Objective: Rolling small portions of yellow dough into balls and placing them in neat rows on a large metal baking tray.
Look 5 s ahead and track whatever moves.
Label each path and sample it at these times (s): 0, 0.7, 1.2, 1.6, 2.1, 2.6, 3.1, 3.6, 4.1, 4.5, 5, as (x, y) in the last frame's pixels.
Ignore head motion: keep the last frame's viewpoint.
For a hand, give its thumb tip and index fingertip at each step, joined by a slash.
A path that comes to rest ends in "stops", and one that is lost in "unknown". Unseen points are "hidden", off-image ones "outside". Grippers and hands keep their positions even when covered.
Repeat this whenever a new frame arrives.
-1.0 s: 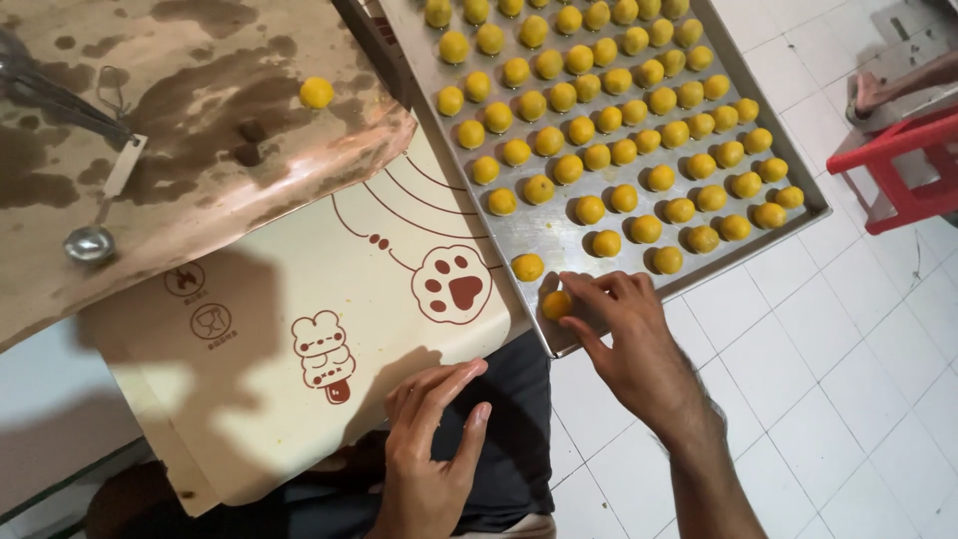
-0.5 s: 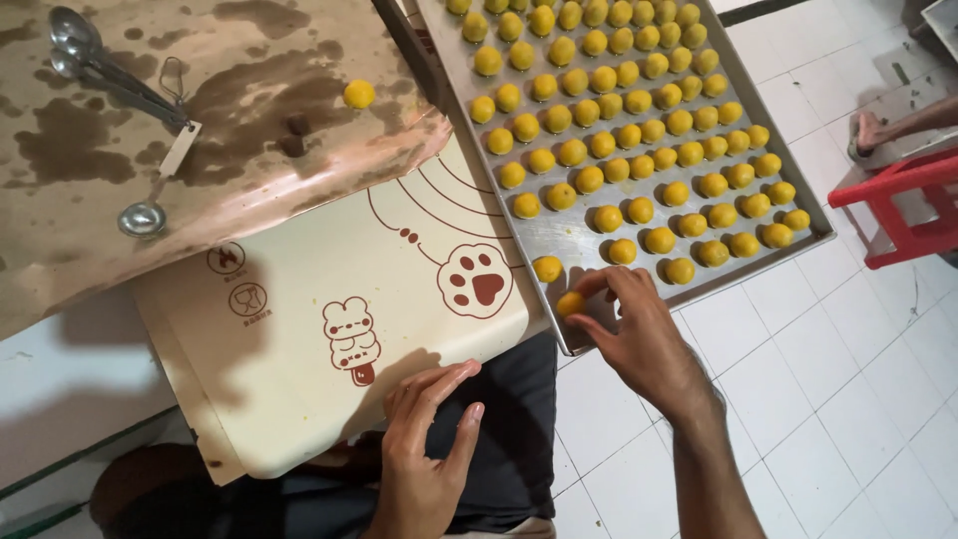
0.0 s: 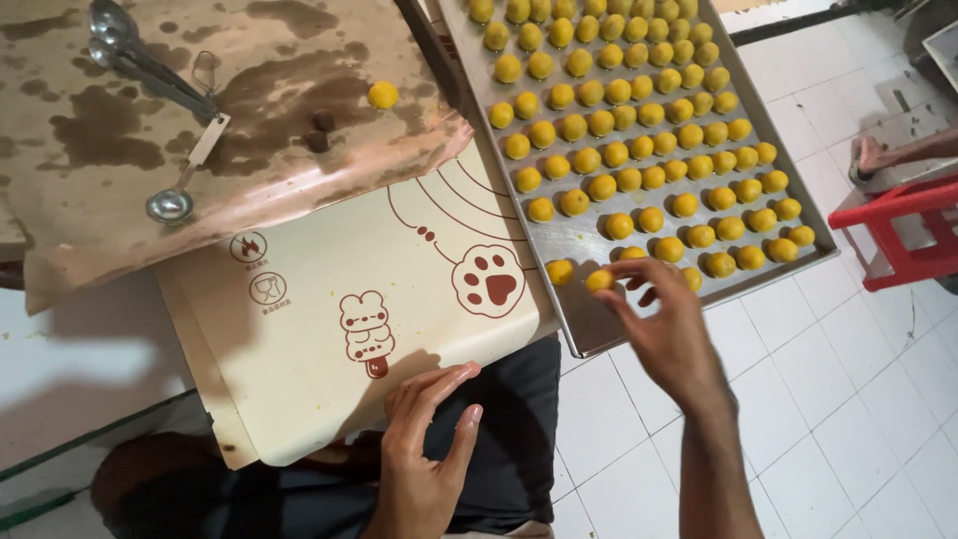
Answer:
yellow dough ball: (599, 281) (434, 340) (316, 367) (302, 361) (304, 365) (295, 357) (288, 364) (332, 399) (396, 434) (419, 452) (422, 403)
left hand: (481, 414)/(473, 373) (336, 327)/(414, 290) (233, 299)/(344, 250) (192, 312)/(337, 248) (189, 301)/(329, 242) (184, 298)/(336, 243) (159, 307)/(321, 244) (207, 341)/(364, 284) (282, 369)/(445, 330) (307, 367)/(462, 327) (311, 329)/(454, 286)
right hand: (594, 302)/(605, 277) (419, 373)/(425, 329) (359, 406)/(331, 361) (342, 433)/(317, 379) (346, 421)/(304, 386) (311, 437)/(286, 379) (333, 443)/(291, 405) (392, 474)/(325, 432) (435, 517)/(375, 456) (463, 521)/(404, 470) (478, 474)/(412, 429)

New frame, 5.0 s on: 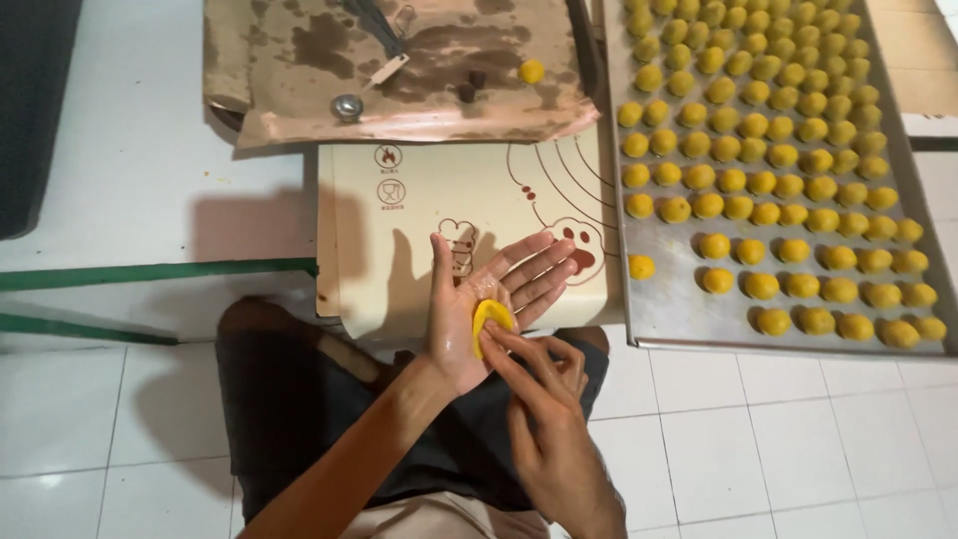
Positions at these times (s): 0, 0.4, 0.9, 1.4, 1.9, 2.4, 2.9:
yellow dough ball: (491, 325) (465, 283) (411, 284) (415, 296) (451, 308) (548, 354) (555, 356)
left hand: (427, 234)/(548, 238) (389, 205)/(516, 199) (332, 210)/(463, 190) (352, 208)/(485, 219) (399, 218)/(522, 238) (511, 256)/(626, 290) (510, 260)/(631, 291)
right hand: (516, 409)/(476, 343) (490, 380)/(447, 314) (455, 350)/(415, 298) (440, 375)/(411, 317) (461, 390)/(431, 330) (550, 445)/(518, 384) (568, 450)/(536, 372)

